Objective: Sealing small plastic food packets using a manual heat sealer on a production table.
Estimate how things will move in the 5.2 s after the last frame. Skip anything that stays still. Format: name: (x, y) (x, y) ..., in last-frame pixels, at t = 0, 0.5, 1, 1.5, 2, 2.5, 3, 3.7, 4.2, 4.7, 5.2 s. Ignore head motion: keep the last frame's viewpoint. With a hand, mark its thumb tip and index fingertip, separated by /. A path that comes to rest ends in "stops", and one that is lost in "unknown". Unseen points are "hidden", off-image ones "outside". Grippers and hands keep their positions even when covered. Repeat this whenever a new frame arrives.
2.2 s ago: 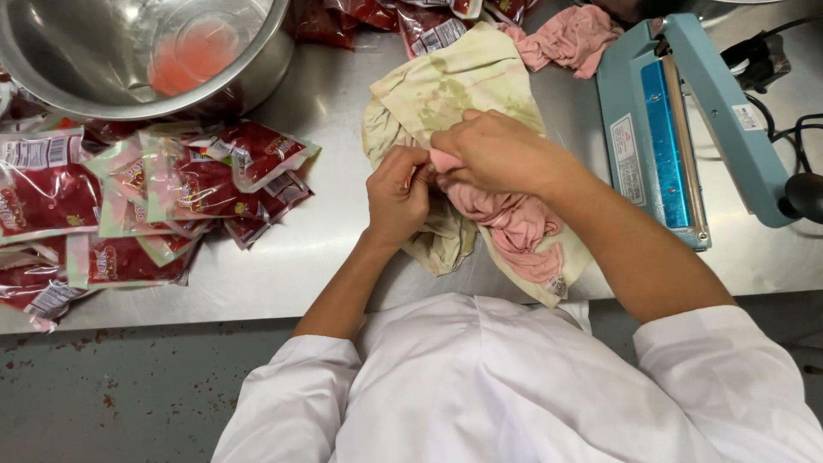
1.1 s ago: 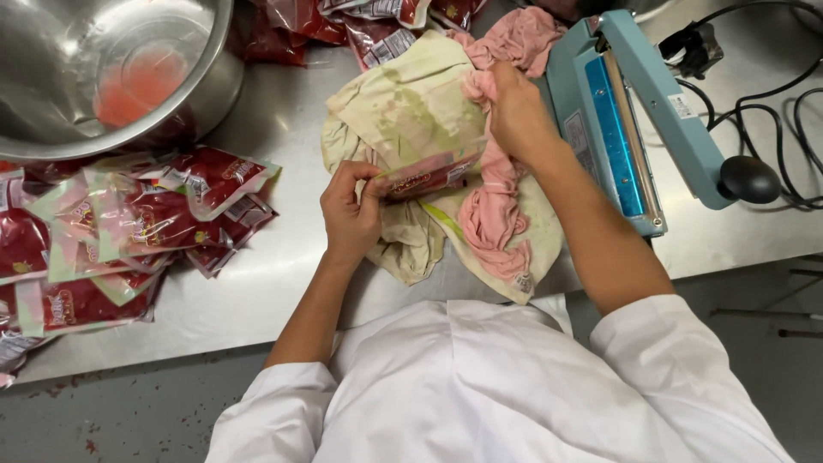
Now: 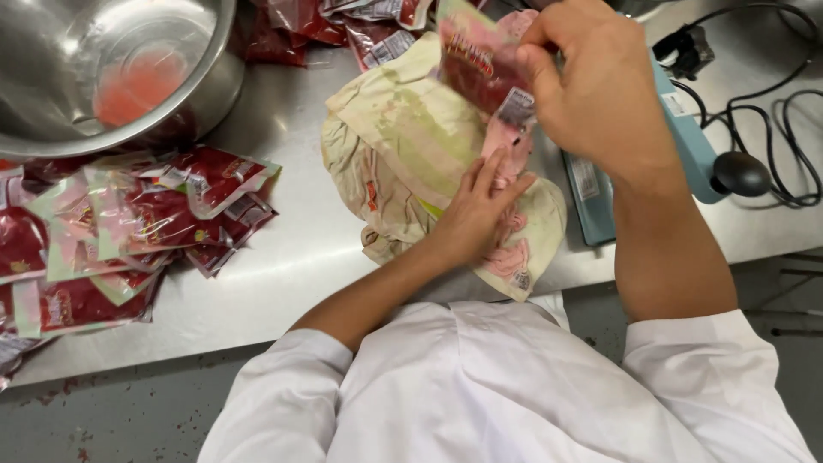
red pork tocino packet: (486, 67) (565, 150) (585, 229) (595, 131) (591, 126) (595, 129) (593, 124) (581, 131) stops
long pink wiping cloth: (508, 174) (490, 135) (480, 131) stops
blue heat sealer with black knob: (662, 141) (662, 141) (662, 141) (662, 141) (662, 141) (662, 141) (662, 141) (625, 118) (619, 116) stops
left hand: (495, 218)/(517, 186) (475, 136)/(471, 87) (563, 219)/(565, 213) (621, 106)/(560, 114) (605, 110)/(545, 111) (607, 110)/(546, 112) (604, 111)/(546, 113) (563, 106)/(548, 119) (561, 109)/(549, 118) (569, 121)/(556, 113) (574, 124)/(557, 121)
right hand: (525, 55)/(532, 58) (601, 133)/(600, 149) (643, 224)/(640, 237) (641, 127)/(638, 126) (625, 97)/(626, 91) (643, 128)/(634, 134) (730, 115)/(735, 103) (677, 186)/(677, 168) stops

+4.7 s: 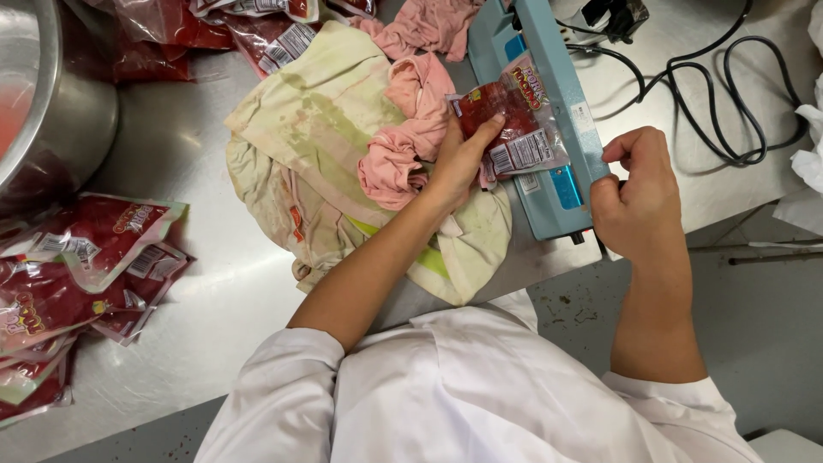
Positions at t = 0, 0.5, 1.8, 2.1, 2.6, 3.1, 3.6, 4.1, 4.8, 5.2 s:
blue heat sealer with black knob: (545, 114) (544, 113) (549, 119) (551, 117) (566, 111) stops
left hand: (498, 115)/(486, 103) (503, 119)/(488, 112) (512, 122)/(485, 104) (509, 113)/(490, 100) (509, 116)/(490, 102) (510, 122)/(480, 102) (521, 119)/(474, 110) (531, 125)/(475, 108) (546, 122)/(455, 103) (514, 105)/(459, 100)
right hand: (614, 182)/(612, 161) (615, 180)/(611, 160) (633, 163)/(619, 138) (648, 133)/(632, 110) (576, 81)/(559, 83) (573, 51)/(564, 71) (558, 65)/(552, 66) (575, 109)/(593, 119) (570, 131)/(605, 138) (685, 105)/(670, 88)

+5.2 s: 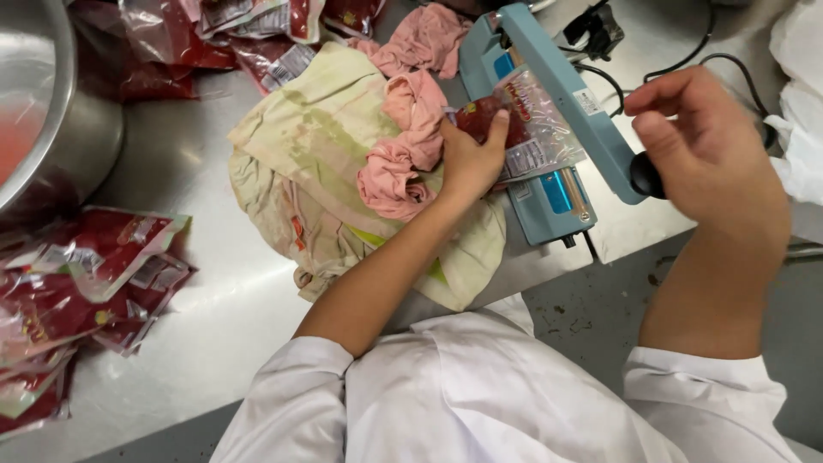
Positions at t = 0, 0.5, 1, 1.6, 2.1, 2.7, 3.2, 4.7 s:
red pork tocino packet: (517, 127) (518, 130) (515, 123) (512, 121) (506, 121) stops
left hand: (508, 114)/(456, 111) (531, 119)/(454, 117) (488, 110)/(448, 107) (506, 114)/(452, 100) (507, 114)/(444, 99) (494, 117)/(439, 104) (496, 118)/(440, 103) (484, 116)/(449, 106)
right hand: (665, 113)/(651, 97) (557, 121)/(576, 132) (560, 96)/(559, 98) (550, 72)/(542, 70) (607, 150)/(608, 128) (606, 180)/(600, 155) stops

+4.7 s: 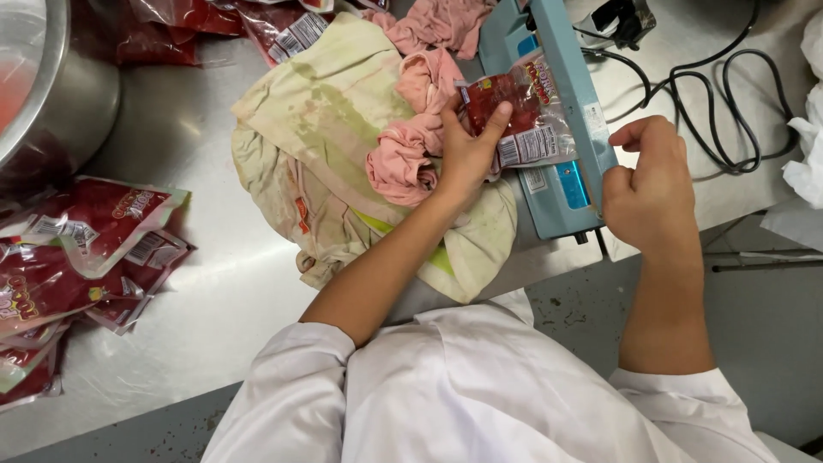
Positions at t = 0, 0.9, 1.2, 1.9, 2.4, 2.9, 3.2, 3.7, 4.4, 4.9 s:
red pork tocino packet: (518, 112) (520, 110) (518, 115) (490, 98) (390, 191) (383, 197) (382, 200) (386, 208) (371, 185) (363, 188)
blue heat sealer with black knob: (559, 113) (562, 122) (561, 124) (594, 142) (565, 129) stops
left hand: (502, 105)/(463, 92) (499, 102)/(503, 100) (505, 105)/(507, 96) (473, 100)/(464, 75) (359, 191)/(358, 167) (354, 200)/(351, 176) (359, 205)/(349, 176) (367, 207)/(352, 182) (368, 199)/(368, 158) (370, 205)/(365, 155)
right hand: (628, 174)/(619, 146) (630, 175)/(623, 150) (631, 177)/(626, 151) (669, 159)/(679, 120) (443, 182)/(450, 182) (434, 184)/(441, 186) (428, 189)/(431, 191) (426, 202)/(432, 206) (403, 192)/(409, 202) (398, 190)/(406, 200)

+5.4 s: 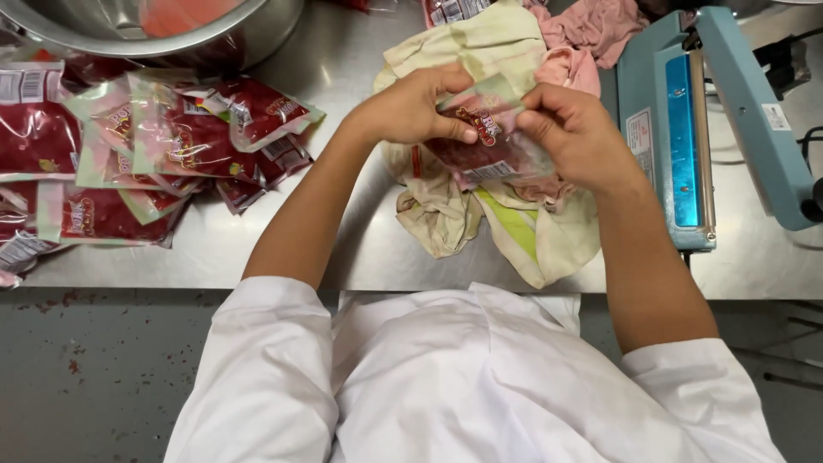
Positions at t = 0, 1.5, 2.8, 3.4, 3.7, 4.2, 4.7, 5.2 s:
red pork tocino packet: (486, 134) (519, 166) (503, 161) (509, 161) (500, 157) (504, 160) (503, 149) (490, 149)
left hand: (478, 136)/(466, 119) (509, 191)/(498, 164) (505, 174)/(491, 163) (501, 199)/(490, 170) (490, 196)/(479, 179) (489, 195)/(481, 180) (479, 175)/(473, 169) (494, 158)/(494, 115)
right hand: (518, 114)/(523, 128) (517, 178)/(516, 173) (500, 168)/(503, 158) (506, 168)/(513, 170) (502, 184)/(506, 178) (505, 176)/(502, 162) (505, 162)/(508, 148) (534, 185)/(535, 175)

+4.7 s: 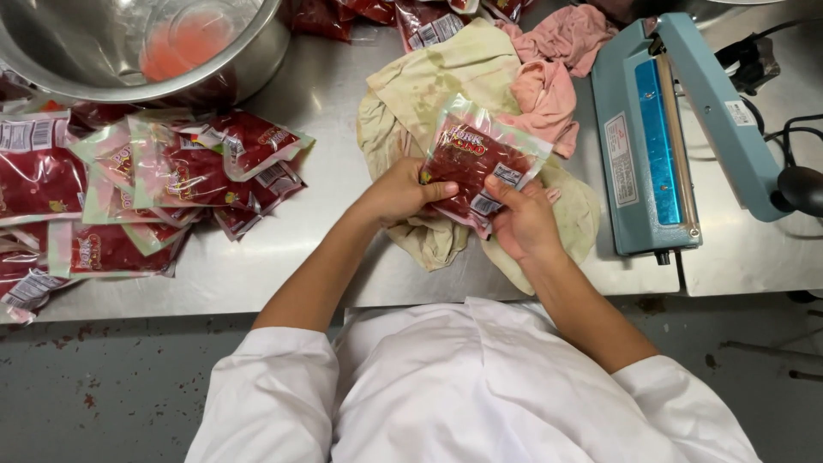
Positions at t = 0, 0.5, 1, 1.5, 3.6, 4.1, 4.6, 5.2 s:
red pork tocino packet: (481, 163) (471, 164) (465, 166) (421, 82) hidden hidden hidden hidden
left hand: (461, 189)/(455, 184) (476, 172)/(473, 132) (490, 202)/(474, 133) (420, 88)/(427, 55) unknown
right hand: (483, 175)/(485, 162) (517, 195)/(518, 186) (515, 170)/(512, 174) (526, 174)/(522, 151) (538, 208)/(528, 199) (540, 209)/(530, 200) (543, 208)/(534, 198) (534, 215)/(528, 198)

